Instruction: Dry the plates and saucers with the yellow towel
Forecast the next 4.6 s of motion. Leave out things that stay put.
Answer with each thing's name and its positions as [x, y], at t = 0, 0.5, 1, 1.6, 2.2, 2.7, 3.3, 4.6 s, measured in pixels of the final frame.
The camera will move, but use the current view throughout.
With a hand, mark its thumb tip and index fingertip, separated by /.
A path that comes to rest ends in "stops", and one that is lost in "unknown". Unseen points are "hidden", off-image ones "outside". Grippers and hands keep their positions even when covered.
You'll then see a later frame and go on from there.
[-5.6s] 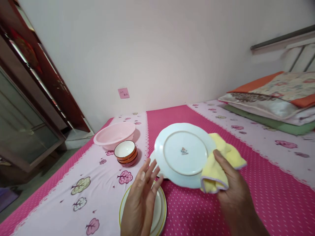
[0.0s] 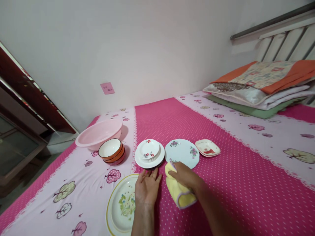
yellow towel: [178, 187] [187, 180] [175, 213] [179, 210] [178, 208] [177, 207] [178, 217] [179, 217]
left hand: [147, 169]/[147, 170] [148, 168]/[150, 169] [120, 173]/[123, 167] outside outside outside outside [111, 219]/[110, 230]
right hand: [169, 172]/[169, 170] [184, 166]/[183, 164] [167, 194]/[165, 187] outside/[167, 204] [178, 229]/[168, 207] [179, 228]/[168, 205] outside/[172, 219] outside/[173, 218]

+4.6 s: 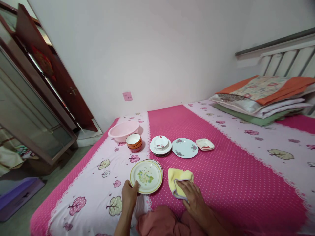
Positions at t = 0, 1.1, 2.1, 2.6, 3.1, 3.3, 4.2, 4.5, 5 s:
yellow towel: [180, 182] [185, 179] [205, 176] [168, 202] [165, 173] [178, 172] [156, 183] [172, 169] [166, 205]
yellow-rimmed plate with green pattern: [146, 176] [157, 183] [168, 190] [173, 193] [178, 198] [170, 192] [179, 199] [172, 195] [173, 190]
left hand: [136, 178]/[136, 184] [152, 196]/[153, 178] [165, 213]/[167, 181] unknown
right hand: [188, 198]/[176, 181] [187, 190]/[183, 179] [213, 175]/[206, 170] [174, 234]/[162, 205] [166, 186]/[157, 174] [179, 183]/[171, 170] [160, 202]/[149, 189] [172, 182]/[165, 171] [174, 220]/[161, 211]

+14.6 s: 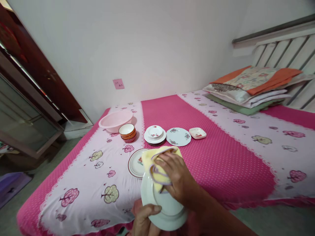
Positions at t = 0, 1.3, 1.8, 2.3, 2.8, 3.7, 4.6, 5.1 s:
yellow towel: [160, 167] [149, 179] [172, 167] [184, 198] [153, 195] [184, 194] [162, 165] [182, 182]
yellow-rimmed plate with green pattern: [165, 197] [164, 191] [159, 187] [155, 183] [162, 188] [157, 186] [164, 190] [161, 188]
left hand: [159, 203]/[163, 183] [139, 184]/[150, 173] [132, 183]/[150, 172] [129, 181]/[144, 169] [138, 187]/[146, 172] [132, 182]/[148, 171] [142, 184]/[153, 173] [136, 182]/[151, 171]
right hand: [162, 180]/[155, 163] [150, 195]/[142, 176] [178, 172]/[172, 161] [191, 216]/[179, 196] [155, 211]/[145, 195] [194, 210]/[180, 192] [161, 173]/[154, 160] [192, 192]/[182, 176]

